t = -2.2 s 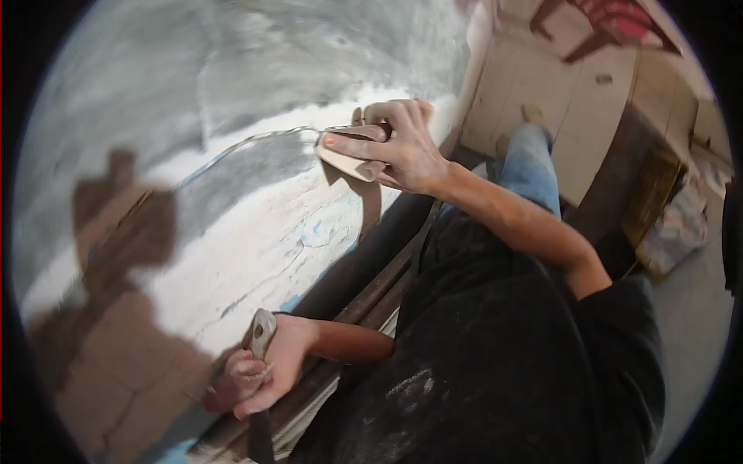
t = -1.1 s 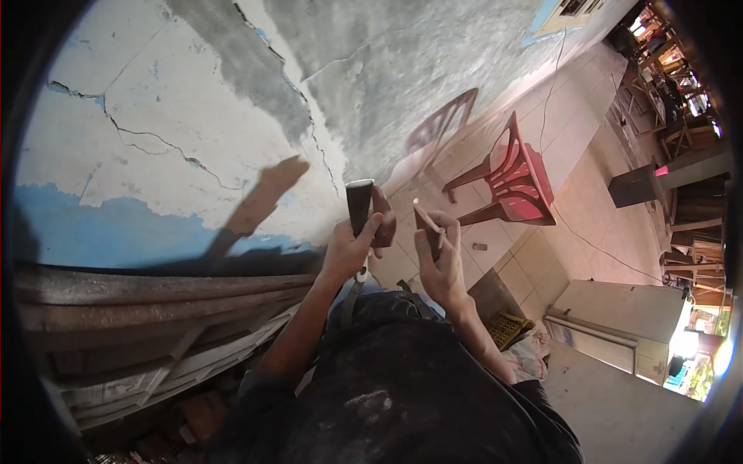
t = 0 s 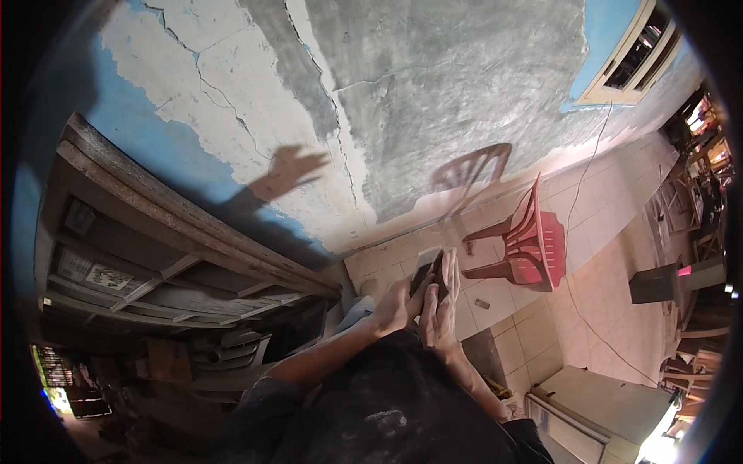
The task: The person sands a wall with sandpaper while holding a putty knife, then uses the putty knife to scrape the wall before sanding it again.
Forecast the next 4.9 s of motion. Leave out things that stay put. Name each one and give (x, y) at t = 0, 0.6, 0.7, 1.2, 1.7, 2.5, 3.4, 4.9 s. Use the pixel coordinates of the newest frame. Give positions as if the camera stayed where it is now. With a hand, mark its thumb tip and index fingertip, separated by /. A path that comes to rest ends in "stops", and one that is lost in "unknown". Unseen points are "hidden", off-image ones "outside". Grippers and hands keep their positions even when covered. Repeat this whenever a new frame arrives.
folded sandpaper piece: (442, 276) (429, 249) (424, 245) (418, 211) (407, 197) (329, 158) (327, 161) (321, 158)
putty knife bunched with spare sandpaper: (423, 276) (402, 255) (398, 250) (387, 228) (326, 160) (193, 155) (206, 157) (208, 157)
left hand: (429, 279)/(431, 276) (409, 256)/(414, 248) (403, 251)/(408, 250) (391, 224)/(399, 215) (334, 163)/(339, 175) (198, 149)/(197, 141) (208, 151)/(209, 139) (206, 154)/(212, 144)
right hand: (432, 287)/(450, 256) (414, 256)/(434, 227) (410, 253)/(427, 226) (400, 215)/(416, 193) (426, 186)/(400, 182) (327, 150)/(331, 162) (324, 155)/(334, 173) (317, 150)/(331, 169)

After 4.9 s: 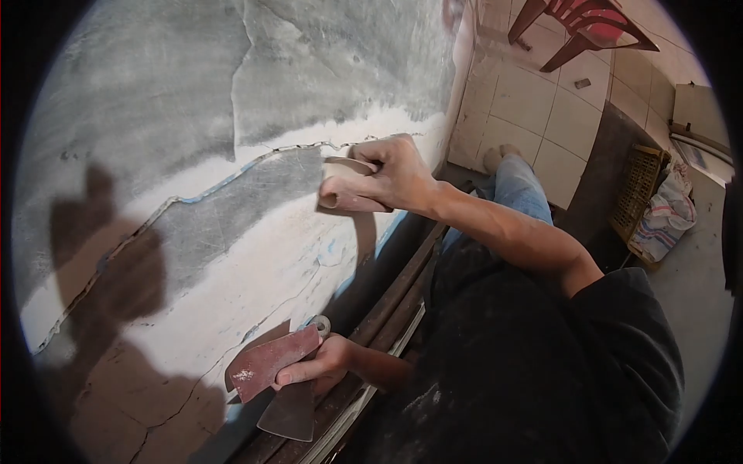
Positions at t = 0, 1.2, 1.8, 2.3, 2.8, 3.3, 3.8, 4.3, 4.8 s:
folded sandpaper piece: (349, 186) (364, 168) (366, 165) (371, 152) (350, 160) (337, 165) (362, 169) stops
putty knife bunched with spare sandpaper: (282, 374) (283, 374) (282, 374) (293, 371) (280, 335) (274, 352) (281, 331) (285, 372) (283, 373)
left hand: (279, 384)/(263, 351) (280, 383)/(267, 348) (280, 384)/(262, 352) (291, 363)/(287, 344) (290, 327)/(257, 342) (276, 347)/(257, 354) (277, 335)/(290, 336) (282, 362)/(275, 355) (279, 382)/(273, 355)
right hand: (335, 190)/(375, 175) (350, 173)/(379, 165) (352, 162)/(378, 156) (348, 161)/(365, 169) (331, 159)/(363, 179) (321, 168)/(350, 177) (336, 170)/(364, 181) (334, 185)/(362, 182) (350, 176)/(385, 169)

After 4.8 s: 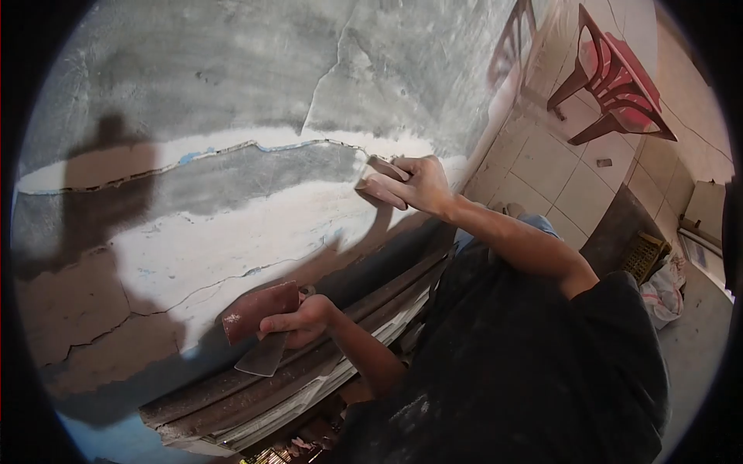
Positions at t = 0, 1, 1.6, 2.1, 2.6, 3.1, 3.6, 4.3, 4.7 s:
folded sandpaper piece: (381, 181) (367, 174) (356, 174) (382, 173) (389, 172) (359, 170) (387, 169) stops
left hand: (258, 327)/(259, 306) (260, 320)/(258, 304) (258, 315)/(256, 300) (262, 316)/(262, 301) (263, 312)/(262, 297) (262, 320)/(264, 305) (261, 320)/(260, 305) (262, 314)/(257, 302) (262, 311)/(253, 300)
right hand: (373, 181)/(401, 186) (364, 173)/(387, 177) (355, 175)/(373, 178) (375, 175)/(390, 180) (378, 173)/(397, 183) (352, 174)/(370, 175) (372, 171)/(387, 176) (371, 177)/(389, 179) (372, 176)/(395, 180)

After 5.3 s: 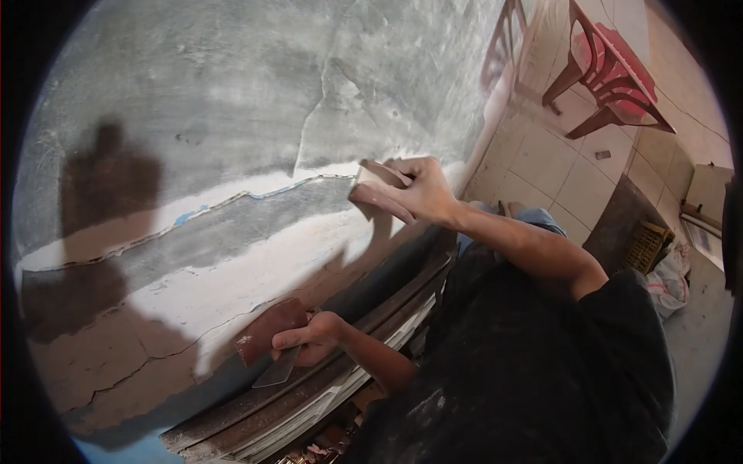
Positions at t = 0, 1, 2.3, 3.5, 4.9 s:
folded sandpaper piece: (377, 188) (406, 175) (526, 206) (504, 193) hidden
putty knife bunched with spare sandpaper: (274, 339) (274, 342) (487, 213) (456, 213) (404, 229)
left hand: (273, 340)/(270, 326) (271, 345)/(272, 327) (507, 215)/(499, 228) (493, 217)/(485, 192) (438, 225)/(443, 206)
right hand: (373, 190)/(392, 194) (395, 176)/(416, 181) (532, 220)/(527, 188) (502, 251)/(500, 201) unknown

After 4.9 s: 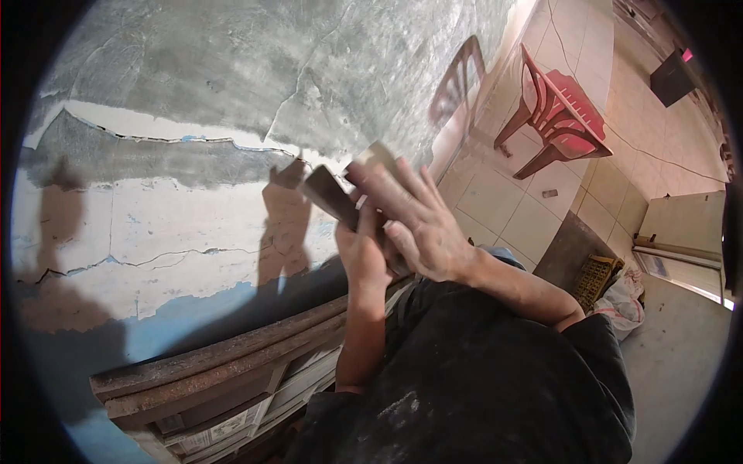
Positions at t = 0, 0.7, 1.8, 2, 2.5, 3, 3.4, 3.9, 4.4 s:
folded sandpaper piece: hidden (368, 173) (301, 196) (309, 198) (306, 199) (313, 196) (316, 197) (318, 186) (323, 191)
putty knife bunched with spare sandpaper: (339, 200) (328, 201) (182, 326) (183, 313) stops
left hand: (365, 196)/(372, 185) (359, 198)/(363, 187) (183, 321)/(173, 314) (189, 308)/(177, 309) stops

